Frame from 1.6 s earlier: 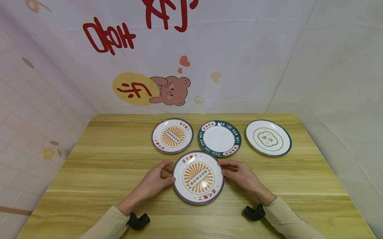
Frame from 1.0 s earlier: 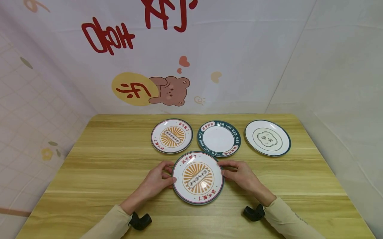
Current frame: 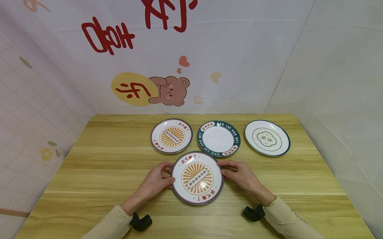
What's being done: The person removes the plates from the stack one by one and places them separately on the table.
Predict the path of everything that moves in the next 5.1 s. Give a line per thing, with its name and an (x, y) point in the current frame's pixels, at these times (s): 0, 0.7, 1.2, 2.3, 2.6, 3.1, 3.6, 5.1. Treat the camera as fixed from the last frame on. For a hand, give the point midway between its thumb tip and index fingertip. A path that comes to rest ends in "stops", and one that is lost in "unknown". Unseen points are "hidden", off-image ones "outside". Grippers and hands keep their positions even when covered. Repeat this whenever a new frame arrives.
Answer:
white plate with orange sunburst: (197, 178) (196, 179) (195, 179) (193, 182) (193, 183) (193, 183) (188, 181) (170, 171)
left hand: (175, 173) (173, 174) (173, 173) (172, 175) (172, 176) (171, 176) (167, 176) (145, 168)

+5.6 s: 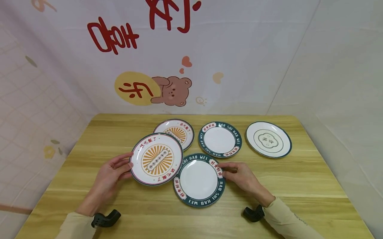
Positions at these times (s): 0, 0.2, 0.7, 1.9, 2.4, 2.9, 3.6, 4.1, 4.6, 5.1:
white plate with orange sunburst: (157, 159) (148, 154) (133, 144) (125, 140) stops
left hand: (133, 159) (124, 156) (109, 150) (105, 146) (107, 144) (105, 142) (103, 142) (126, 149) (158, 168) (173, 176)

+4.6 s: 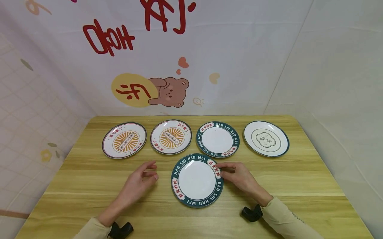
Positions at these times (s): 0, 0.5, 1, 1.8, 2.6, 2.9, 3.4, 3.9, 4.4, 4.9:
white plate with teal lettered rim: (197, 181) (197, 181) (197, 181) (197, 181) (179, 179) (170, 180) (156, 181) (145, 182) (133, 185) (123, 188)
left hand: (156, 169) (171, 177) (172, 178) (173, 180) (154, 174) (144, 174) (129, 174) (118, 176) (109, 179) (100, 180)
right hand: (219, 171) (218, 171) (219, 170) (220, 170) (203, 169) (195, 171) (182, 170) (169, 171) (158, 176) (148, 180)

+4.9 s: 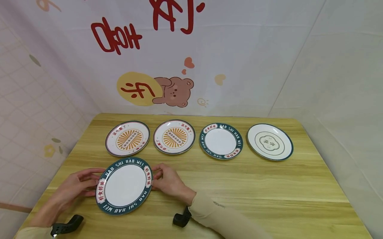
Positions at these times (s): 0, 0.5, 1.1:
white plate with teal lettered rim: (124, 186) (116, 186) (113, 186)
left hand: (103, 177) (97, 178) (93, 177)
right hand: (150, 179) (142, 180) (139, 180)

